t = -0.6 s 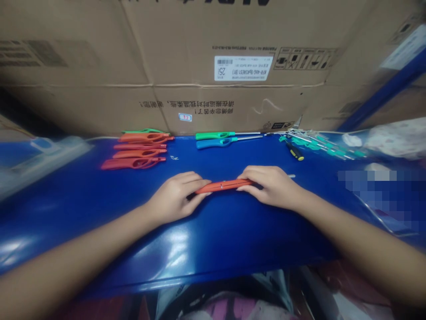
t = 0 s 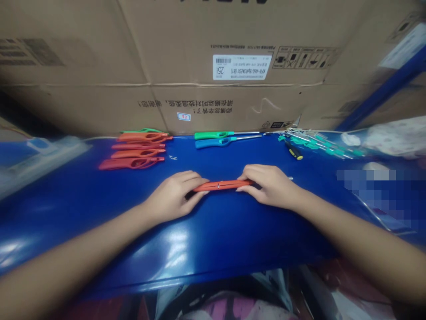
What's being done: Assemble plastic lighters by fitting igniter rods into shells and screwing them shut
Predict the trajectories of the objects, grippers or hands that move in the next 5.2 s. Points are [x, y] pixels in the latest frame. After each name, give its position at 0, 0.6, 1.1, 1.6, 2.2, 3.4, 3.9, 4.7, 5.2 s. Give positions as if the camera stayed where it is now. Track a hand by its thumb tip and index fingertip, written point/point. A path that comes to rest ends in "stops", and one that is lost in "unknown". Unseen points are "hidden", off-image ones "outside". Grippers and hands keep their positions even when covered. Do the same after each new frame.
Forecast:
orange plastic lighter: [223, 186] [223, 192] [222, 194] [221, 197] [219, 195] [219, 199] [220, 200] [224, 195] [222, 194]
left hand: [207, 194]/[212, 185] [213, 199]/[220, 190] [215, 200]/[220, 191] [217, 204]/[221, 193] [217, 204]/[221, 187] [217, 207]/[223, 190] [216, 206]/[223, 192] [217, 204]/[220, 194] [217, 205]/[222, 185]
right hand: [238, 189]/[243, 185] [230, 197]/[232, 193] [227, 198]/[229, 194] [229, 202]/[229, 195] [229, 199]/[229, 196] [233, 203]/[233, 199] [233, 202]/[234, 198] [233, 197]/[231, 193] [237, 186]/[239, 191]

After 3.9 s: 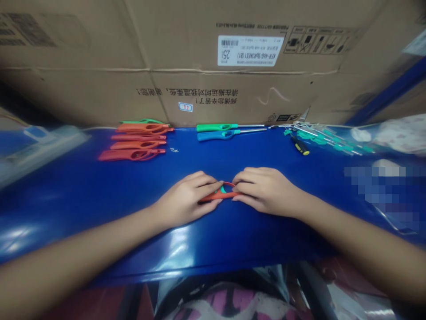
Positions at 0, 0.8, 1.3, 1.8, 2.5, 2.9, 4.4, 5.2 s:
orange plastic lighter: [222, 194] [226, 189] [224, 188] [224, 190] [218, 169] [220, 175] [226, 175] [232, 179]
black and yellow screwdriver: [302, 148] [302, 148] [302, 148] [302, 148] [302, 148] [302, 148] [302, 148] [326, 114]
left hand: [218, 201]/[226, 187] [219, 198]/[222, 189] [219, 199]/[225, 179] [219, 200]/[224, 185] [211, 179]/[214, 172] [212, 185]/[214, 180] [211, 184]/[211, 175] [211, 189]/[218, 177]
right hand: [236, 197]/[236, 192] [236, 191]/[234, 188] [240, 180]/[242, 186] [234, 194]/[228, 186] [256, 165]/[254, 153] [251, 174]/[248, 170] [252, 173]/[252, 168] [315, 115]/[313, 117]

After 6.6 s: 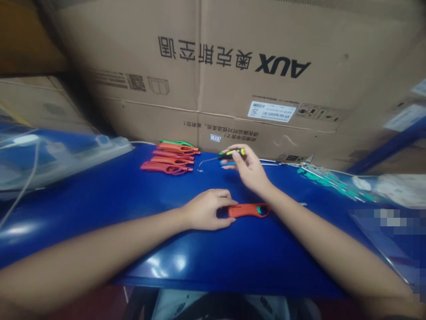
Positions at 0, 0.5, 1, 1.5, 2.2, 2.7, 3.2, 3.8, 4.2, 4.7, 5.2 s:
black and yellow screwdriver: [231, 155] [273, 169] [276, 176] [275, 177] [281, 178] [282, 180] [287, 181] [284, 183] [276, 187] [283, 179] [273, 185]
small silver screw: [200, 164] [227, 179] [236, 198] [237, 202] [240, 211] [241, 212] [243, 212] [243, 212] [246, 209] [250, 204] [249, 210]
left hand: [233, 220]/[240, 207] [237, 222]/[242, 206] [238, 206]/[237, 192] [238, 206]/[237, 206] [240, 213]/[240, 214] [241, 215]/[240, 215] [241, 216]/[241, 217] [240, 217]/[240, 218] [241, 220]/[242, 222] [239, 218]/[245, 201] [240, 221]/[246, 206]
right hand: [231, 152]/[229, 150] [272, 166]/[275, 162] [274, 170]/[278, 166] [272, 172]/[276, 166] [276, 175]/[280, 164] [276, 178]/[281, 165] [277, 182]/[285, 166] [275, 184]/[282, 167] [265, 201]/[275, 161] [267, 191]/[285, 162] [260, 197]/[273, 168]

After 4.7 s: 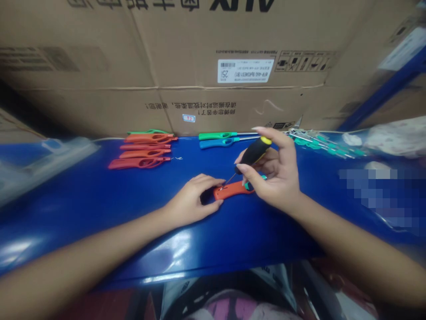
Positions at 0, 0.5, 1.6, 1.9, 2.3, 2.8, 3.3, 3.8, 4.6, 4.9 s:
orange plastic lighter: [236, 189] [235, 191] [237, 191] [237, 191] [237, 192] [236, 192] [236, 191] [237, 192] [254, 191] [254, 189]
black and yellow screwdriver: [254, 153] [245, 162] [251, 158] [251, 158] [248, 160] [246, 162] [243, 165] [242, 161] [244, 155] [259, 155]
left hand: [222, 202]/[227, 183] [223, 205]/[228, 188] [223, 205]/[220, 200] [223, 205]/[221, 197] [223, 204]/[220, 193] [223, 204]/[221, 193] [222, 204]/[221, 194] [223, 204]/[221, 194] [240, 199]/[240, 186] [242, 199]/[242, 184]
right hand: [239, 170]/[254, 131] [234, 178]/[241, 141] [237, 175]/[249, 137] [237, 175]/[249, 137] [235, 176]/[247, 139] [233, 179]/[244, 141] [231, 184]/[239, 146] [229, 178]/[232, 144] [236, 165]/[228, 142] [246, 162]/[244, 145]

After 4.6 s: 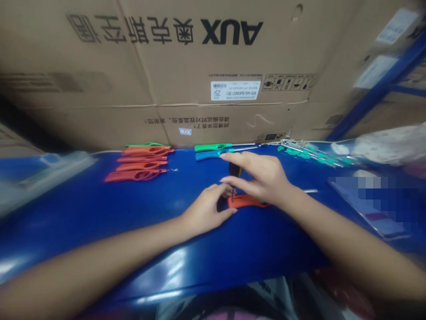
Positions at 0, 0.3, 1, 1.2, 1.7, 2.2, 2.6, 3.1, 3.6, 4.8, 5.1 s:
black and yellow screwdriver: [234, 168] [248, 169] [242, 170] [243, 175] [244, 173] [239, 173] [240, 182] [244, 177] [239, 181] [243, 179] [240, 175]
right hand: [227, 178]/[219, 157] [236, 175]/[233, 159] [240, 174]/[229, 158] [239, 177]/[231, 167] [241, 176]/[229, 163] [243, 171]/[227, 161] [240, 182]/[226, 172] [237, 180]/[232, 173] [241, 175]/[230, 169] [237, 179]/[233, 174] [240, 178]/[227, 163]

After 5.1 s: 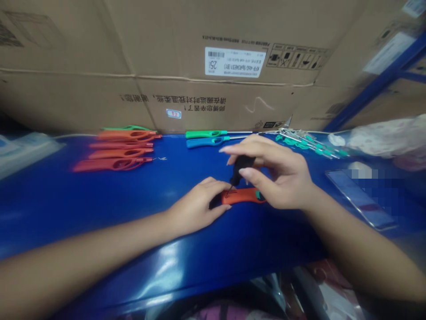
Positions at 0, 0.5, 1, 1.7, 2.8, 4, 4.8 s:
orange plastic lighter: [243, 196] [238, 197] [238, 197] [225, 161] [213, 149] stops
black and yellow screwdriver: [242, 167] [245, 174] [250, 173] [258, 141] hidden [287, 157] [287, 157]
red lighter shell half: [111, 164] [111, 164] [111, 164] [111, 164] [121, 174] [207, 190] [222, 188]
red lighter shell half: hidden hidden hidden hidden hidden [206, 193] [224, 208]
left hand: [231, 206]/[236, 194] [230, 205]/[234, 197] [230, 205]/[234, 197] [207, 168]/[212, 161] [138, 176]/[122, 185] [204, 199]/[207, 182] [211, 208]/[216, 188]
right hand: [241, 171]/[225, 151] [232, 185]/[224, 166] [230, 183]/[228, 169] [255, 145]/[248, 137] [265, 156]/[265, 153] [230, 188]/[232, 188] [250, 157]/[258, 162]

